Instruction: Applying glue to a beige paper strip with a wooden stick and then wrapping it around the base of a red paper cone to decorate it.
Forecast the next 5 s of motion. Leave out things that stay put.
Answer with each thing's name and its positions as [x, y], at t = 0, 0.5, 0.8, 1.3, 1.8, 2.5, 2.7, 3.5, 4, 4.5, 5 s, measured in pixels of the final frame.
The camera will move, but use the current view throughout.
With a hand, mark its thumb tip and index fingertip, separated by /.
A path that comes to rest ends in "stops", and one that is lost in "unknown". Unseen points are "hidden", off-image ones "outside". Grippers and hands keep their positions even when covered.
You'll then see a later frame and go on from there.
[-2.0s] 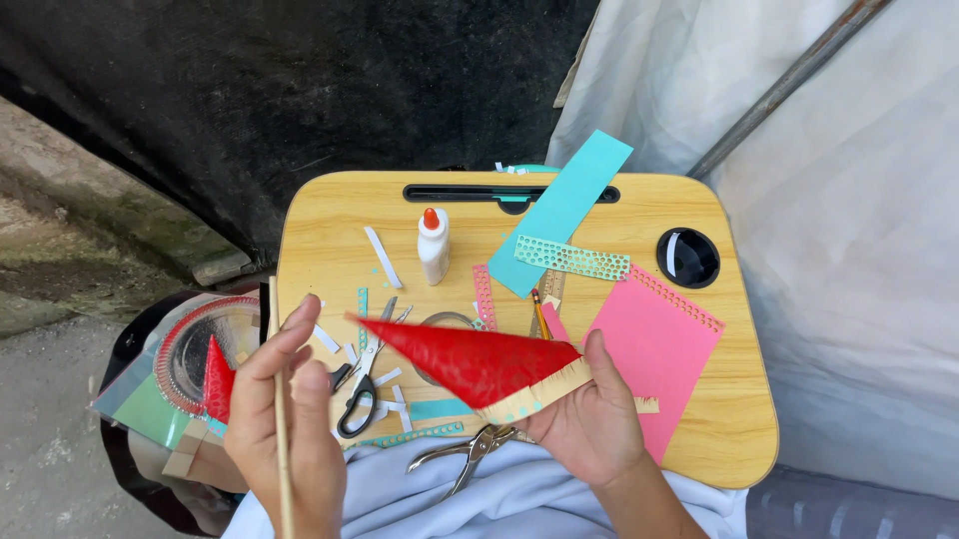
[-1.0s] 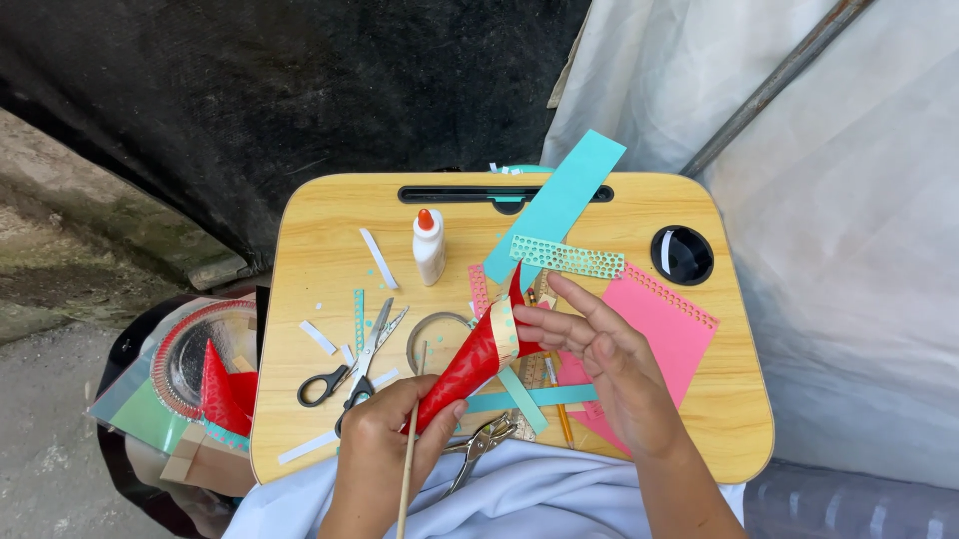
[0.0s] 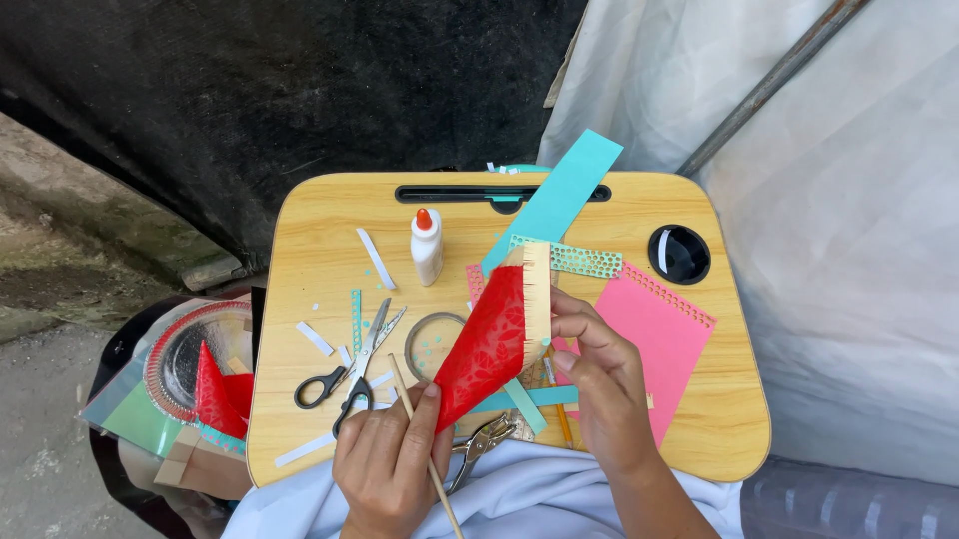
red paper cone with beige fringe: [485, 344] [485, 342] [484, 343] [483, 343] [483, 344] [484, 346] [484, 347] [472, 339] [478, 321] [487, 327] [547, 337]
thin wooden stick: [427, 454] [422, 460] [421, 462] [418, 463] [418, 464] [414, 466] [414, 467] [395, 456] [359, 478] [396, 467] [396, 496]
left hand: [443, 409]/[432, 388] [434, 406]/[424, 389] [432, 404]/[422, 390] [431, 404]/[421, 390] [432, 408]/[420, 391] [430, 407]/[420, 393] [431, 407]/[419, 393] [449, 409]/[426, 387] [453, 402]/[454, 384] [470, 406]/[463, 388] [426, 424]/[448, 369]
right hand: [558, 362]/[539, 343] [553, 366]/[545, 353] [547, 368]/[544, 357] [546, 364]/[547, 360] [544, 366]/[548, 362] [544, 370]/[544, 362] [541, 366]/[544, 363] [607, 344]/[576, 298] [564, 351]/[563, 327] [510, 395]/[515, 321] [528, 387]/[521, 311]

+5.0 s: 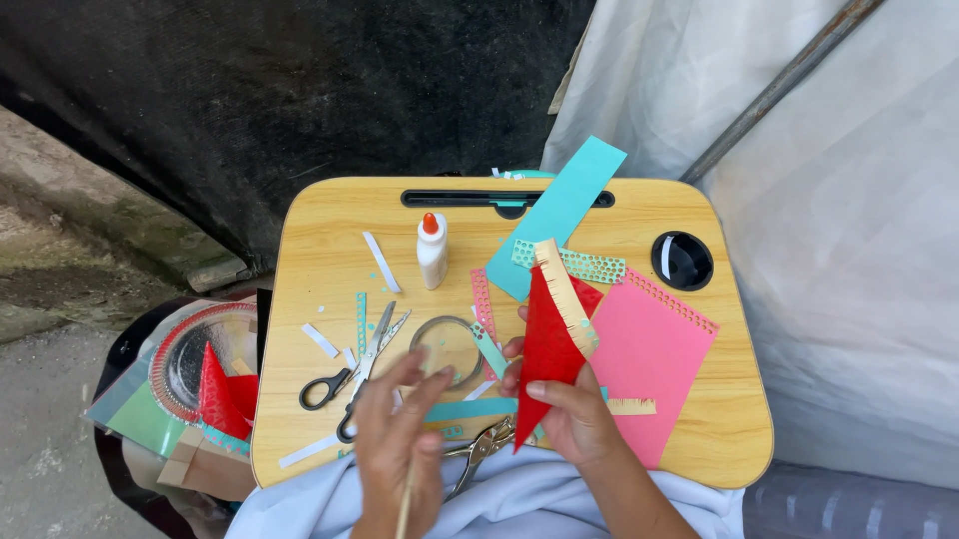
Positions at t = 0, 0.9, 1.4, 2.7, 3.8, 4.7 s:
red paper cone with beige fringe: [551, 341] [562, 355] [550, 359] [581, 359] [538, 377] [532, 410]
thin wooden stick: [406, 494] [333, 410] [305, 350] [397, 292] stops
white glue bottle with orange tip: [432, 252] [432, 252] [432, 252] [439, 247] [272, 323] [372, 350]
left hand: [432, 426]/[454, 372] [375, 366]/[369, 349] [375, 355]/[376, 348] [413, 239]/[462, 249] [301, 329]/[252, 307] [401, 383]/[356, 343]
right hand: [533, 391]/[526, 315] [556, 390]/[542, 341] [548, 396]/[531, 352] [568, 390]/[564, 341] [525, 424]/[520, 365] [518, 469]/[521, 372]

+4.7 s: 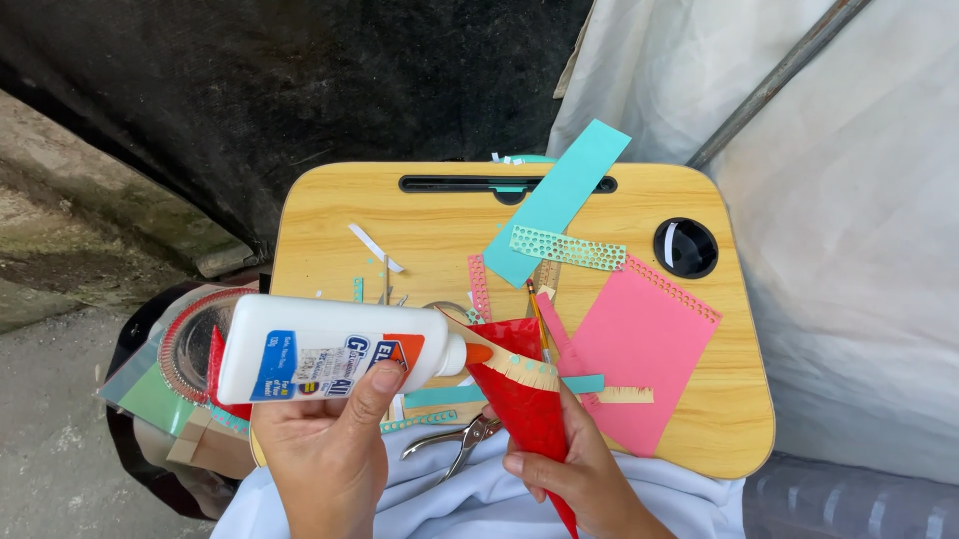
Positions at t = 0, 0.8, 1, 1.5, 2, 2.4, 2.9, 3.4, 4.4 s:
white glue bottle with orange tip: [345, 350] [346, 352] [348, 351] [350, 352] [346, 353] [313, 350] [296, 366] [314, 374] [252, 351]
left hand: [390, 379]/[345, 338] [392, 377]/[345, 338] [393, 377]/[348, 335] [396, 376]/[351, 339] [392, 377]/[350, 340] [343, 374]/[318, 339] [348, 382]/[305, 348] [378, 386]/[319, 350] [232, 369]/[257, 315]
right hand: [512, 464]/[518, 366] [510, 464]/[518, 368] [509, 465]/[516, 369] [510, 466]/[518, 368] [508, 465]/[523, 357] [511, 466]/[520, 362] [517, 473]/[502, 388] stops

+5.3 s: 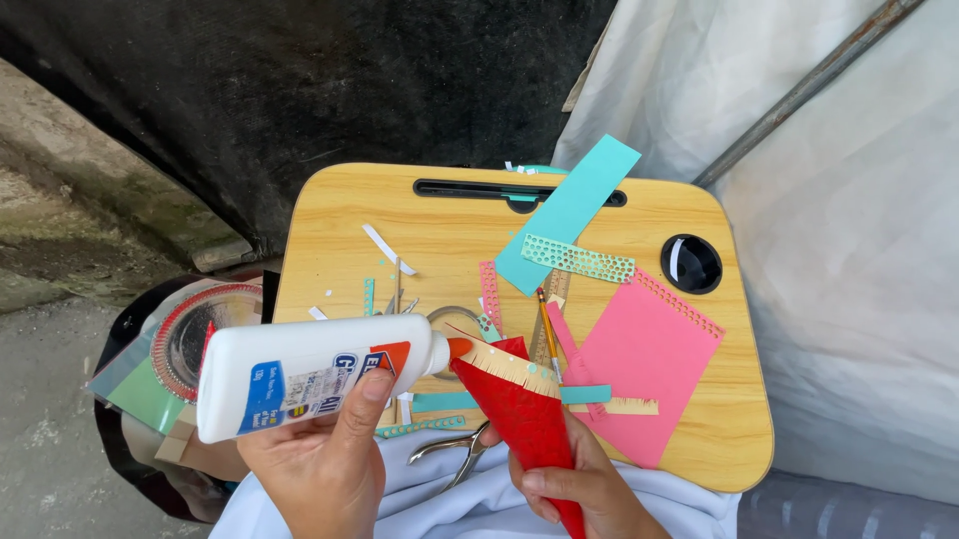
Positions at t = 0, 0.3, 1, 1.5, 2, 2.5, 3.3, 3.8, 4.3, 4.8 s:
red paper cone with beige fringe: [526, 416] [523, 417] [513, 417] [515, 415] [514, 416] [514, 418] [517, 419] [547, 398] [562, 384] [572, 373]
white glue bottle with orange tip: [321, 373] [312, 376] [230, 352] [276, 370] [287, 371] [280, 372] [254, 341] [405, 241] [417, 243] [418, 243]
left hand: [380, 386]/[324, 351] [377, 390]/[320, 355] [266, 367]/[250, 338] [338, 379]/[294, 351] [354, 381]/[298, 353] [342, 383]/[291, 354] [274, 357]/[274, 329] [377, 233]/[398, 224] [391, 239]/[414, 237] [391, 274]/[403, 262]
right hand: [529, 482]/[510, 396] [522, 485]/[506, 398] [530, 484]/[497, 421] [527, 484]/[503, 411] [525, 485]/[503, 409] [526, 487]/[504, 416] [534, 486]/[504, 415] [557, 448]/[522, 411] [573, 431]/[541, 384] [595, 432]/[544, 388]

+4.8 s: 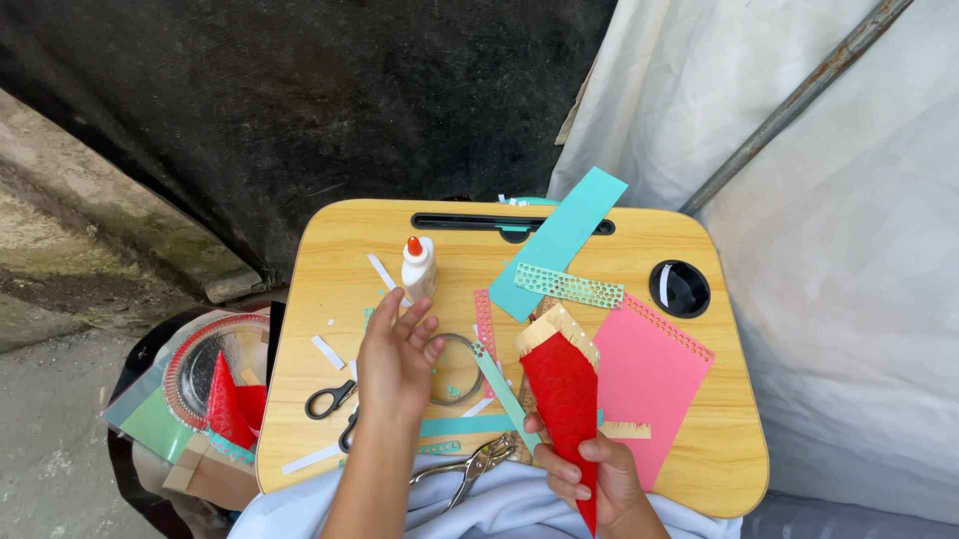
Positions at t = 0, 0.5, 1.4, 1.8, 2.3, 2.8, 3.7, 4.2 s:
red paper cone with beige fringe: [563, 392] [523, 421] [587, 396] [561, 390] [546, 407] [538, 433] [536, 441] [535, 440]
thin wooden stick: [345, 323] [345, 323] [345, 323] [387, 362] [382, 400] [400, 430] [446, 452] [420, 447]
left hand: [391, 300]/[402, 288] [482, 404]/[466, 306] [351, 373]/[348, 356] [386, 399]/[375, 410] [380, 405]/[374, 399] [463, 415]/[455, 402] [505, 440]/[500, 429] [503, 441]/[496, 424]
right hand: [586, 449]/[537, 408] [557, 472]/[526, 378] [618, 403]/[612, 386] [565, 414]/[586, 413] [562, 420]/[565, 407] [544, 441]/[544, 416] [542, 460]/[529, 408] [541, 459]/[529, 407]

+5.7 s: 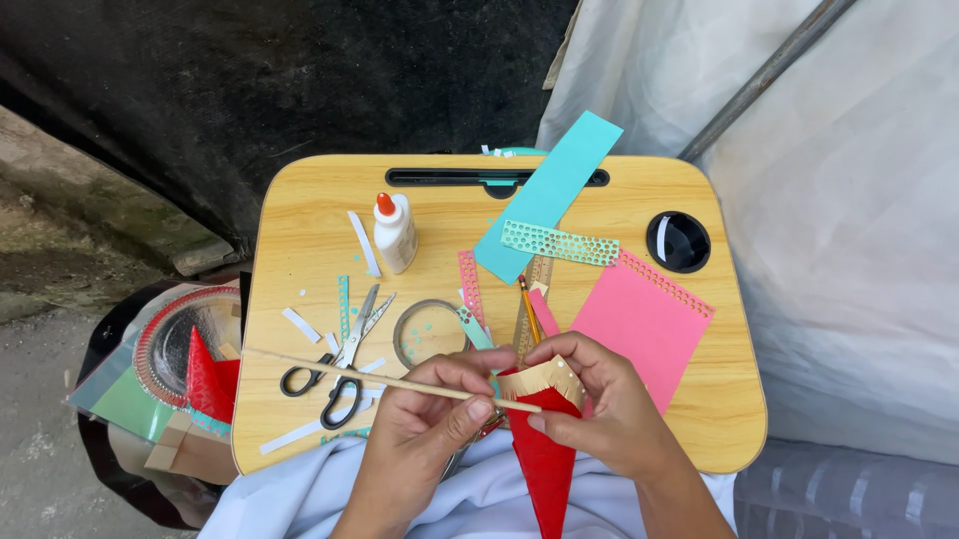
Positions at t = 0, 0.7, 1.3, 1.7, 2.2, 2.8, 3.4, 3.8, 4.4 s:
thin wooden stick: [397, 383] [460, 481] [438, 481] [487, 477] [489, 480] [365, 451] [437, 476] [441, 477] [354, 459]
left hand: [489, 410]/[488, 396] [530, 414]/[517, 405] [517, 414]/[504, 408] [543, 433]/[524, 423] [539, 420]/[526, 415] [499, 414]/[487, 405] [523, 415]/[510, 406] [522, 417]/[506, 408] [485, 407]/[467, 402]
right hand: [546, 424]/[532, 364] [540, 427]/[527, 378] [540, 427]/[522, 379] [507, 440]/[523, 376] [521, 439]/[519, 385] [555, 424]/[541, 372] [555, 427]/[538, 379] [550, 430]/[535, 379] [548, 425]/[534, 372]

